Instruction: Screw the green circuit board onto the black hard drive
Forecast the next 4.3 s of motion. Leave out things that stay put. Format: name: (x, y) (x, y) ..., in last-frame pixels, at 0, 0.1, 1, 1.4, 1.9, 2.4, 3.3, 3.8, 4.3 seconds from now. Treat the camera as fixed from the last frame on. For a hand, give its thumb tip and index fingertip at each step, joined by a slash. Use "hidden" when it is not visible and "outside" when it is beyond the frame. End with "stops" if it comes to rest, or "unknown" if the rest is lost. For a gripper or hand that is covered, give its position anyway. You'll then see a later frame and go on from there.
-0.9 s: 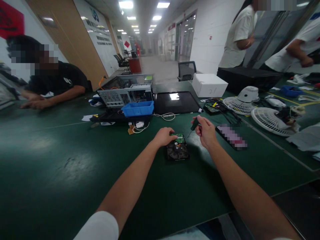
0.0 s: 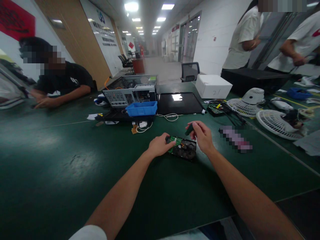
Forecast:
left hand: (176, 142)/(170, 137) (175, 142)/(170, 137) (170, 139)/(169, 135) (167, 136)/(167, 138) (169, 155)/(174, 141) (168, 158)/(175, 142) (174, 152)/(177, 139) stops

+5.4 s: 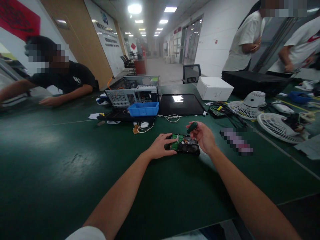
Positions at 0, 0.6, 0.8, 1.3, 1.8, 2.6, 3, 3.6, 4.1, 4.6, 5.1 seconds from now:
right hand: (198, 122)/(191, 123) (197, 124)/(193, 127) (196, 125)/(194, 127) (193, 127)/(190, 129) (193, 127)/(188, 127) (194, 125)/(188, 125) (193, 127)/(192, 129) (194, 127)/(189, 129) (193, 126)/(187, 127) (192, 127)/(190, 127) (196, 126)/(191, 126)

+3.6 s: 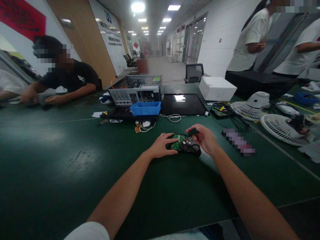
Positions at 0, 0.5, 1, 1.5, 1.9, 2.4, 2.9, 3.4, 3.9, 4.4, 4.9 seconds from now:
black hard drive with green circuit board: (183, 143) (184, 144) (183, 144) (184, 144) (184, 144) (183, 144) (182, 141) (181, 137) stops
green-handled screwdriver: (190, 133) (190, 132) (189, 132) (192, 132) (191, 132) (192, 130) (183, 123) (186, 122) (183, 121) stops
left hand: (177, 153)/(179, 139) (177, 153)/(179, 139) (177, 153)/(179, 139) (176, 153)/(179, 139) (176, 153)/(179, 139) (177, 153)/(179, 139) (175, 149)/(176, 137) (175, 146)/(174, 134) (175, 146)/(175, 135) (175, 145)/(174, 135) (169, 138)/(173, 135)
right hand: (196, 127)/(191, 130) (195, 126)/(189, 127) (194, 127)/(192, 128) (197, 126)/(192, 127) (195, 126)/(192, 127) (197, 123)/(194, 124) (183, 116)/(180, 118) (188, 116)/(188, 115) (185, 117)/(182, 114) (187, 115)/(182, 113) (184, 115)/(182, 113)

